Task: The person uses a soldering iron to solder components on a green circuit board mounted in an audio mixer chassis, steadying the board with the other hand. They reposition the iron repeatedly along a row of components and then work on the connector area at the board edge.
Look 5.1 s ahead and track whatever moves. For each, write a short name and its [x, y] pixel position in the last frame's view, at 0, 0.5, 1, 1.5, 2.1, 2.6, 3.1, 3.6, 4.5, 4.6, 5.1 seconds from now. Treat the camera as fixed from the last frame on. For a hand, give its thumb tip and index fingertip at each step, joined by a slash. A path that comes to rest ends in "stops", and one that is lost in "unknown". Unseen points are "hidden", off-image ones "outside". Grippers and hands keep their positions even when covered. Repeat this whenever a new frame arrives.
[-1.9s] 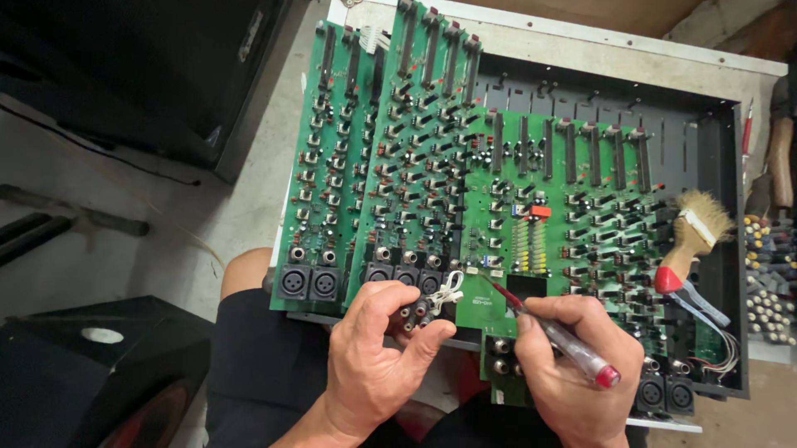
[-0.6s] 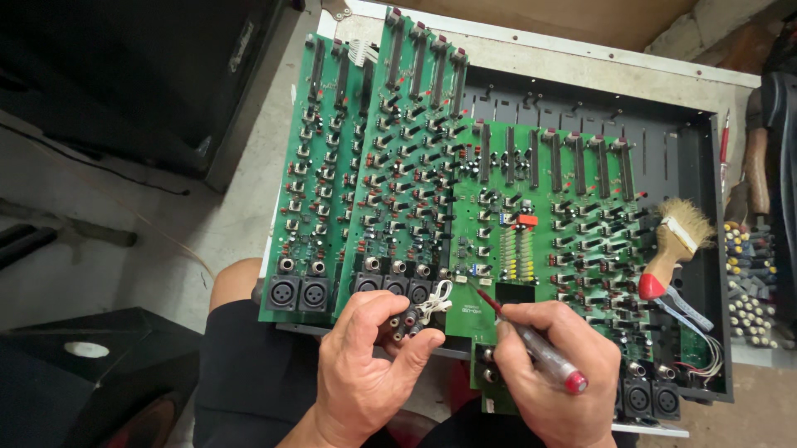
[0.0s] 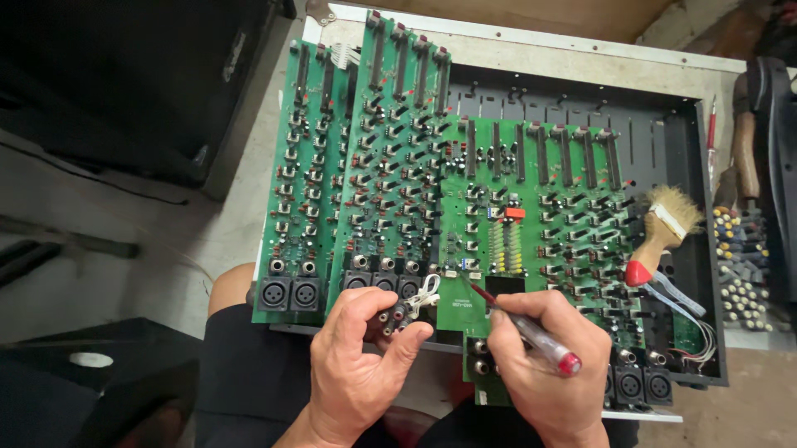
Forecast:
clear tester screwdriver with red cap: [523, 326] [516, 329] [514, 332] [559, 319] [565, 293] [567, 301] [545, 250] [527, 293] [521, 267] [521, 273] [530, 269]
RCA jack block with white wires: [400, 314] [401, 314] [405, 314] [411, 317] [412, 318] [414, 315] [415, 311] [412, 306] [411, 303] stops
left hand: [426, 330]/[390, 296] [426, 329]/[390, 295] [427, 328]/[392, 298] [427, 333]/[394, 308] [435, 332]/[402, 305] [434, 326]/[401, 301] [436, 322]/[401, 296] [436, 320]/[400, 288] [435, 318]/[399, 286] stops
right hand: [499, 313]/[507, 303] [491, 315]/[499, 305] [491, 321]/[500, 310] [534, 311]/[545, 295] [542, 293]/[555, 278] [545, 293]/[551, 278] [522, 252]/[526, 233] [511, 286]/[510, 273] [507, 271]/[501, 258] [508, 276]/[502, 263] [514, 268]/[507, 260]

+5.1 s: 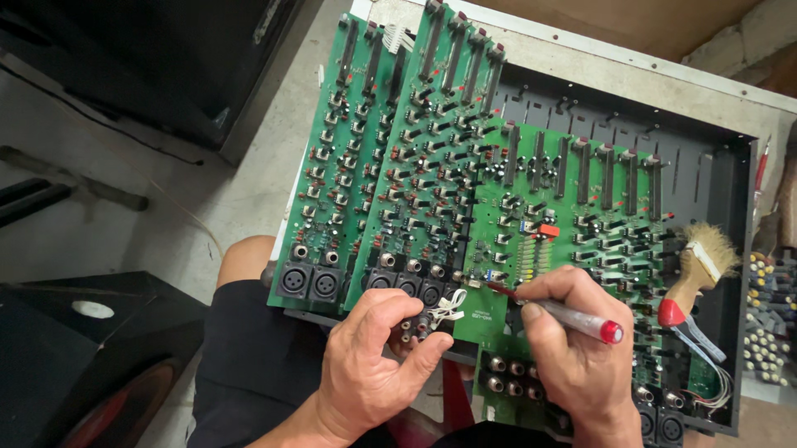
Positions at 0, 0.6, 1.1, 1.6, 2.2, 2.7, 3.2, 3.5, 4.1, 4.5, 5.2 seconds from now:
clear tester screwdriver with red cap: [550, 309] [524, 324] [573, 222] [557, 261] [535, 281] [535, 269] [543, 277] [539, 274] [585, 266] [582, 245] [573, 220]
RCA jack block with white wires: [425, 324] [424, 318] [423, 315] [424, 307] [426, 299] [426, 289] [426, 287] [426, 287] [425, 285] [423, 281] [418, 275]
left hand: [448, 340]/[415, 303] [446, 334]/[414, 297] [445, 332]/[413, 295] [447, 323]/[415, 288] [450, 312]/[417, 276] [449, 304]/[417, 266] [449, 300]/[415, 262] [450, 300]/[417, 263] [447, 299]/[413, 261] [445, 299]/[415, 261] [439, 292]/[410, 254]
right hand: [534, 304]/[528, 294] [511, 318]/[513, 304] [566, 232]/[567, 213] [540, 255]/[542, 247] [515, 268]/[519, 257] [509, 254]/[517, 245] [518, 261]/[524, 249] [515, 262]/[520, 250] [550, 249]/[559, 237] [551, 243]/[568, 228] [545, 231]/[573, 205]

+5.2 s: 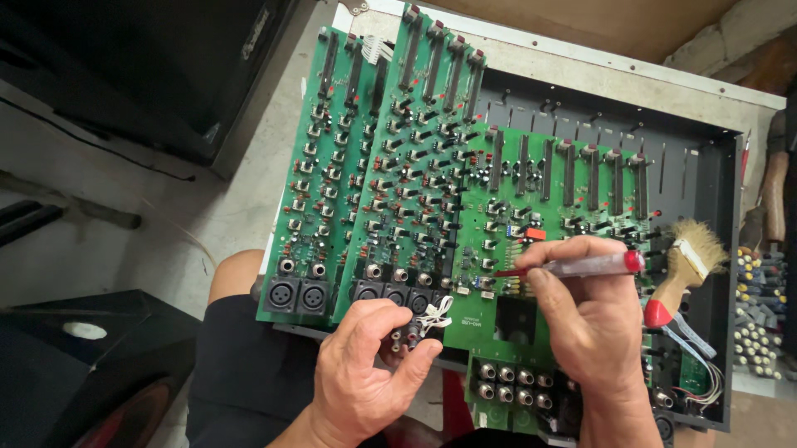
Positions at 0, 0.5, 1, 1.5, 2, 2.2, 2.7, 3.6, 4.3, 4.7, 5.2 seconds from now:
clear tester screwdriver with red cap: [563, 268] [556, 289] [559, 287] [558, 279] [555, 276] [578, 283] [559, 277] [557, 282] [554, 271] [577, 279] [578, 284]
right hand: [537, 278]/[561, 253] [525, 286]/[547, 274] [526, 284]/[550, 270] [523, 279]/[551, 265] [525, 277]/[551, 262] [541, 281]/[571, 266] [531, 281]/[552, 264] [527, 284]/[546, 267] [527, 271]/[544, 257] [549, 279]/[572, 266] [549, 282]/[569, 270]

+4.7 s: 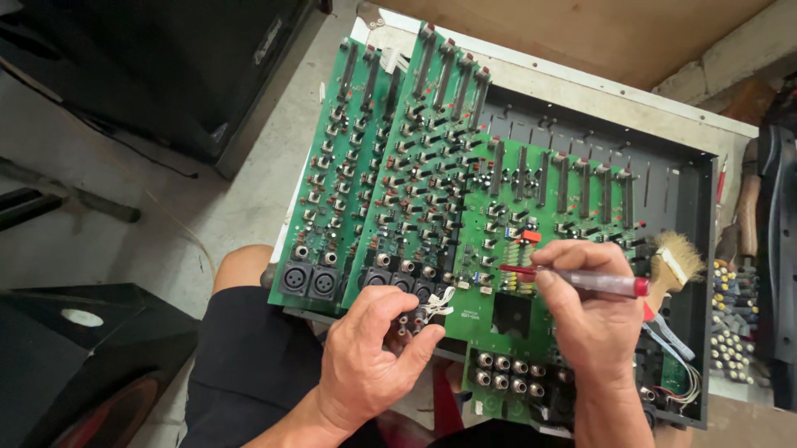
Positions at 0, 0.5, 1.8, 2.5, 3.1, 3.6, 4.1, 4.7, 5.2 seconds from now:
clear tester screwdriver with red cap: [568, 277] [569, 282] [507, 341] [485, 347] [499, 352] [494, 355] [501, 355] [500, 355] [512, 355]
RCA jack block with white wires: [418, 319] [417, 318] [417, 328] [419, 338] [419, 343] [422, 343] stops
left hand: [437, 331]/[410, 299] [435, 332]/[408, 300] [436, 344]/[411, 307] [435, 353]/[413, 318] [436, 357]/[414, 322] [439, 357]/[417, 321] stops
right hand: [543, 277]/[565, 265] [543, 280]/[561, 268] [500, 347]/[512, 324] [474, 349]/[488, 327] [489, 354]/[505, 337] [481, 352]/[498, 336] [487, 352]/[502, 339] [486, 354]/[501, 341] [506, 357]/[520, 343]

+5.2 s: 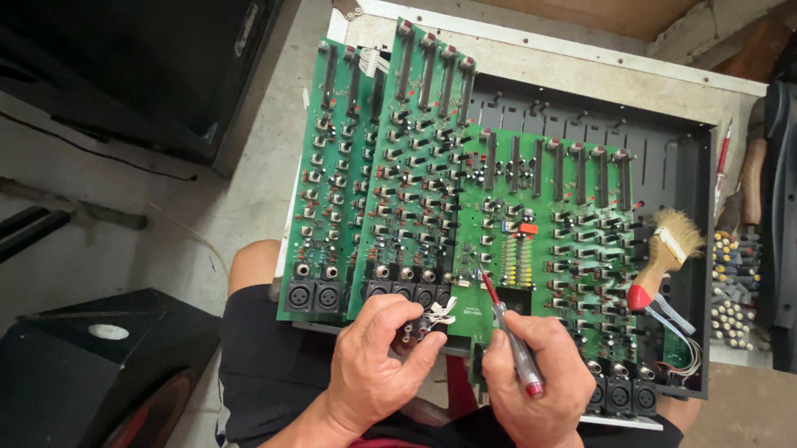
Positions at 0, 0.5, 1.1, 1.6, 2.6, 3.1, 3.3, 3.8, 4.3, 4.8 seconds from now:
clear tester screwdriver with red cap: [507, 327] [484, 324] [479, 324] [479, 328] [489, 329] [483, 324] [509, 322] [557, 242] [545, 268] [530, 271]
right hand: [501, 329]/[513, 316] [474, 322]/[484, 310] [468, 325]/[480, 311] [469, 329]/[479, 315] [479, 327]/[490, 317] [475, 325]/[485, 313] [501, 323]/[515, 308] [555, 244]/[566, 230] [538, 264]/[549, 255] [522, 266]/[534, 257]

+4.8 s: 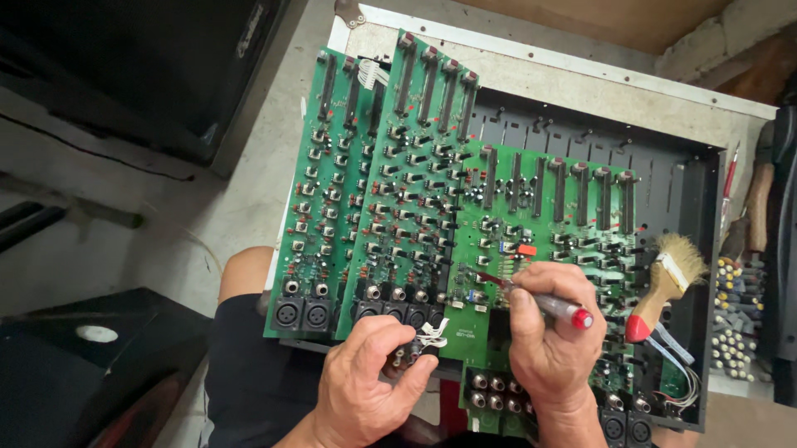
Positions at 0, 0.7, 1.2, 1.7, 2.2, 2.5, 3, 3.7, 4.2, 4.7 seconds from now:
clear tester screwdriver with red cap: [527, 295] [526, 293] [528, 293] [542, 295] [535, 291] [530, 291] [543, 296] [525, 294] [517, 299] [530, 297]
right hand: [519, 289]/[531, 281] [519, 286]/[532, 279] [519, 286]/[532, 279] [536, 285]/[547, 277] [526, 284]/[539, 277] [520, 281]/[531, 278] [530, 284]/[544, 277] [513, 285]/[524, 284] [505, 286]/[515, 287] [519, 287]/[531, 283]

